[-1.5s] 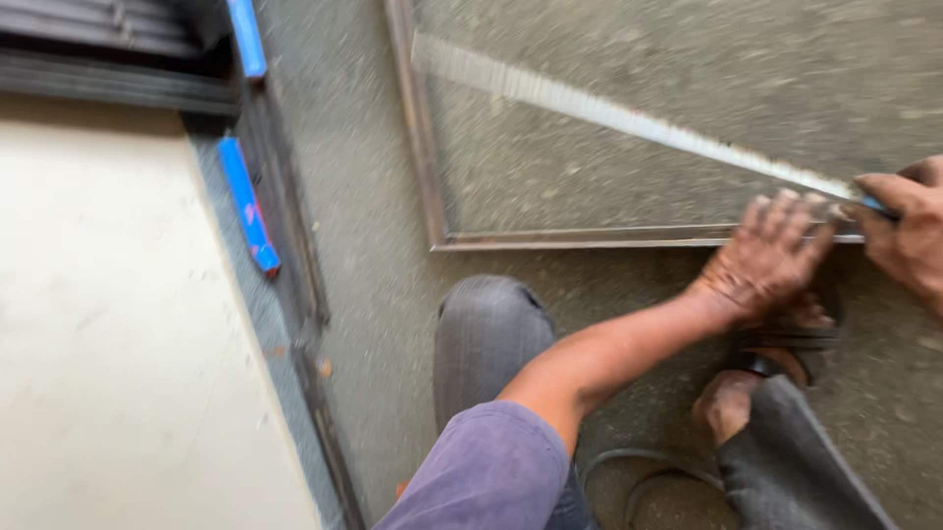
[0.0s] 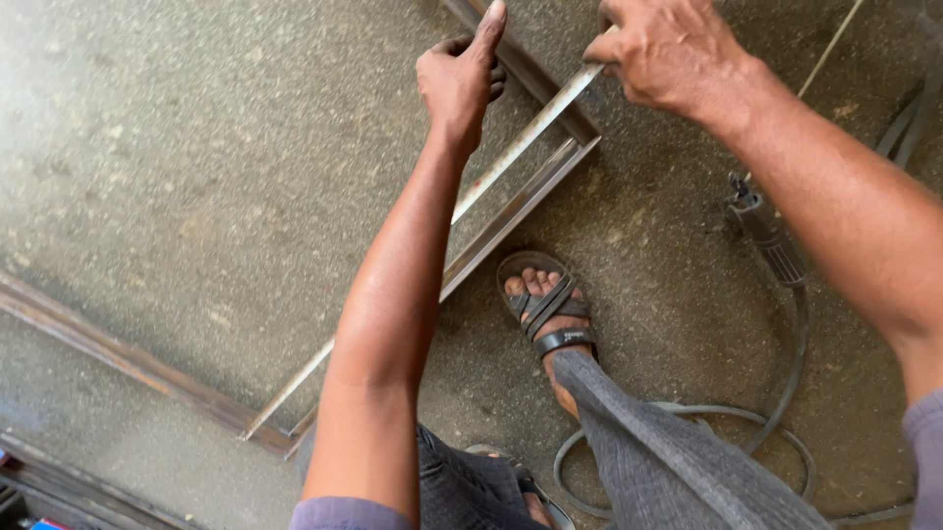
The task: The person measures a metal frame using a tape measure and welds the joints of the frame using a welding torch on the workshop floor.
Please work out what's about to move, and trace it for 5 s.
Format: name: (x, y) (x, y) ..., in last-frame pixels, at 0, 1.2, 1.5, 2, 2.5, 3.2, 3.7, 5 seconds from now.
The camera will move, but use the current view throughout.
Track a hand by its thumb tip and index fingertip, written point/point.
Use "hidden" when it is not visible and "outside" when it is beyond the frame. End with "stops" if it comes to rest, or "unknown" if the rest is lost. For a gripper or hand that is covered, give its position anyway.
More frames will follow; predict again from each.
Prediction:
blue tape measure: (607, 41) outside outside outside outside outside outside (669, 322)
left hand: (496, 13)/(481, 45) (482, 52)/outside (468, 5)/(461, 27) (470, 6)/(466, 13) (476, 12)/(477, 18) (488, 47)/outside (486, 50)/outside (489, 44)/outside
right hand: (600, 34)/(588, 59) (593, 21)/(581, 37) (600, 24)/(582, 38) (603, 23)/(589, 38) (596, 13)/(590, 26) (600, 20)/(589, 29) (586, 7)/(562, 44) (755, 230)/(788, 222)

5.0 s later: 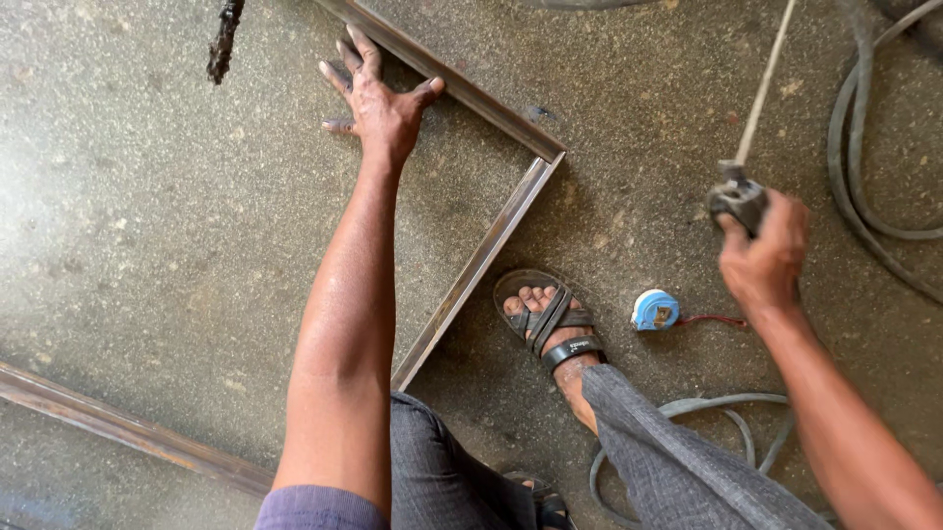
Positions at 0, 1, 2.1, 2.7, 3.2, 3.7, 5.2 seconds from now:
welding electrode holder with rod: (741, 206) (694, 353) (752, 383) (748, 376) (751, 382) (747, 382) (741, 378)
right hand: (725, 214)/(754, 201) (643, 374)/(692, 300) (691, 406)/(692, 388) (704, 391)/(765, 320) (691, 397)/(687, 392) (691, 402)/(683, 392) (679, 400)/(677, 386)

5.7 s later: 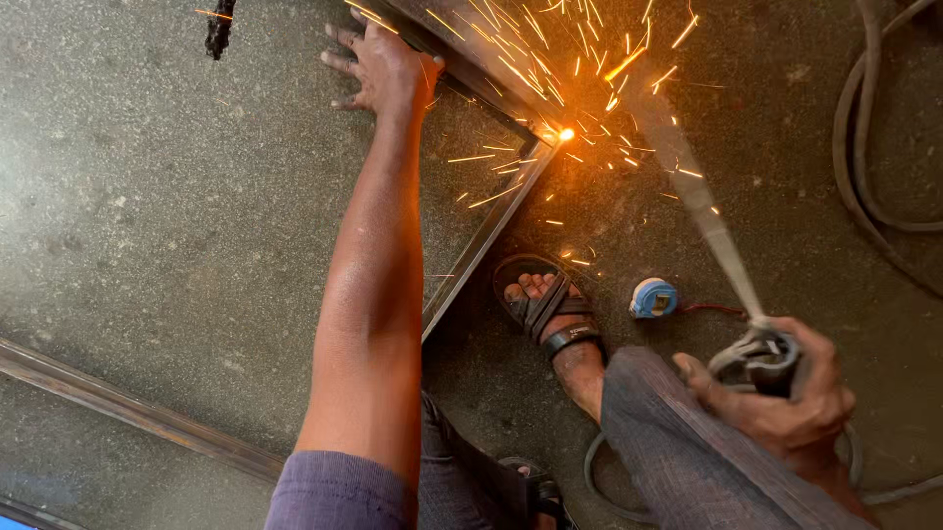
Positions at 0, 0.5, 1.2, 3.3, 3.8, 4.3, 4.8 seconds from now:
blue tape measure: (653, 297) (653, 297) (649, 305) (331, 169) (350, 160) (631, 134) (638, 127)
welding electrode holder with rod: (760, 362) (732, 153) (730, 185) stops
left hand: (445, 63)/(355, 3) (443, 60)/(350, 4) (442, 91)/(395, 64) (58, 182)/(78, 190) (72, 180)/(89, 187) (76, 179)/(88, 185) (97, 188)/(110, 198)
right hand: (678, 369)/(701, 341) (704, 170)/(751, 134) (645, 326)/(634, 286) unknown

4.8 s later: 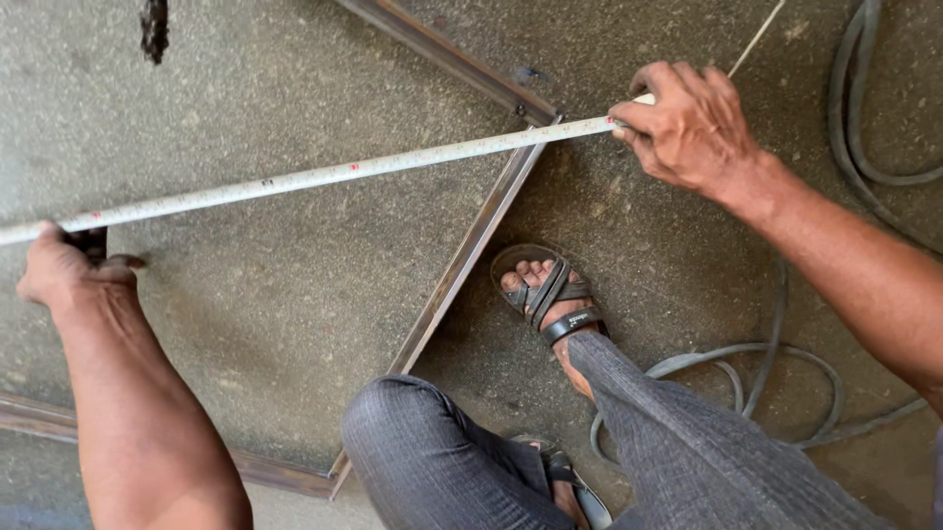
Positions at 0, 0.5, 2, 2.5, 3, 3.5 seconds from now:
blue tape measure: (639, 107) (636, 96) (379, 305) (288, 518) outside outside
left hand: (38, 217)/(55, 226) (46, 223)/(61, 229) (290, 327)/(304, 308) outside/(276, 500) outside/(401, 529) outside
right hand: (620, 132)/(624, 121) (621, 122)/(622, 111) (370, 312)/(383, 295) (238, 494)/(245, 474) (180, 357)/(184, 351) outside

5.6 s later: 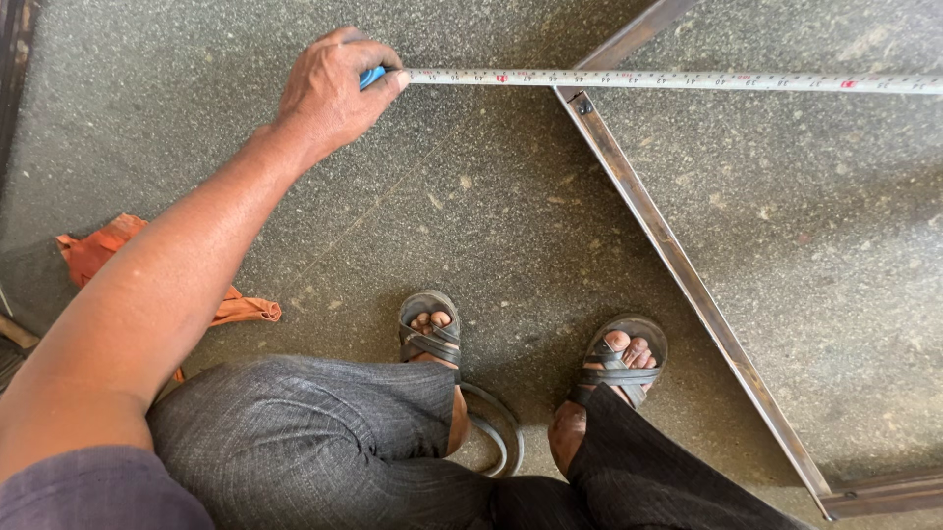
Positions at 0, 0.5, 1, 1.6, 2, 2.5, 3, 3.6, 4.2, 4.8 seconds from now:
blue tape measure: (373, 77) (375, 79) (402, 73) outside outside stops
left hand: (398, 82)/(392, 80) (399, 84)/(392, 82) (439, 76)/(435, 41) outside outside outside outside outside outside outside

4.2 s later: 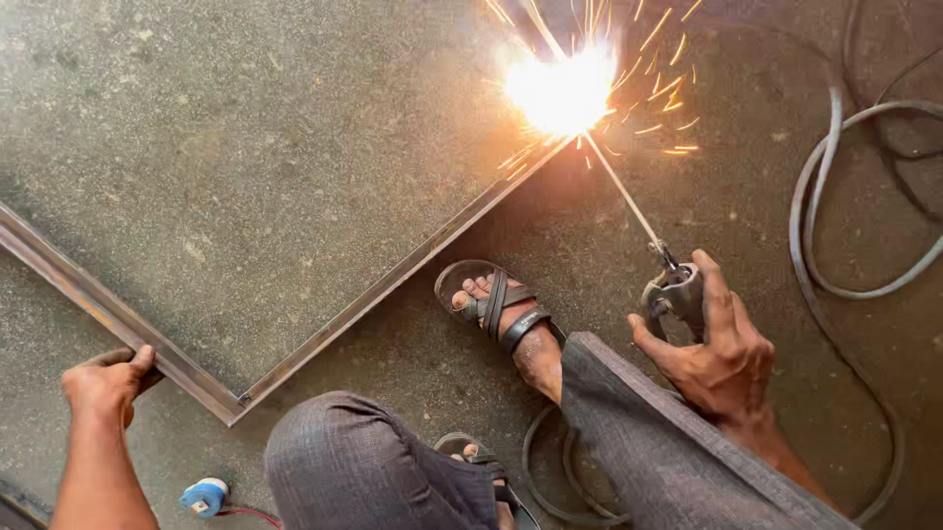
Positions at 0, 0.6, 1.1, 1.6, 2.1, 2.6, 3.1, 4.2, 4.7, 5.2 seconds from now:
welding electrode holder with rod: (678, 296) (678, 291) (674, 291) (443, 347) (224, 510) (227, 514) (215, 524) stops
left hand: (148, 348)/(136, 352) (149, 345)/(140, 349) (150, 345)/(140, 348) (151, 325)/(112, 354) (156, 344)/(130, 352) (167, 343)/(144, 351) (165, 350)/(143, 359) (164, 352)/(140, 361) (169, 342)/(147, 350) (159, 349)/(137, 358)
right hand: (634, 328)/(705, 254) (631, 326)/(701, 250) (629, 323)/(697, 247) (466, 382)/(450, 285) (333, 468)/(247, 423) (332, 475)/(252, 429) (325, 484)/(244, 438) (327, 482)/(244, 436) (323, 474)/(244, 433) (322, 484)/(242, 441)

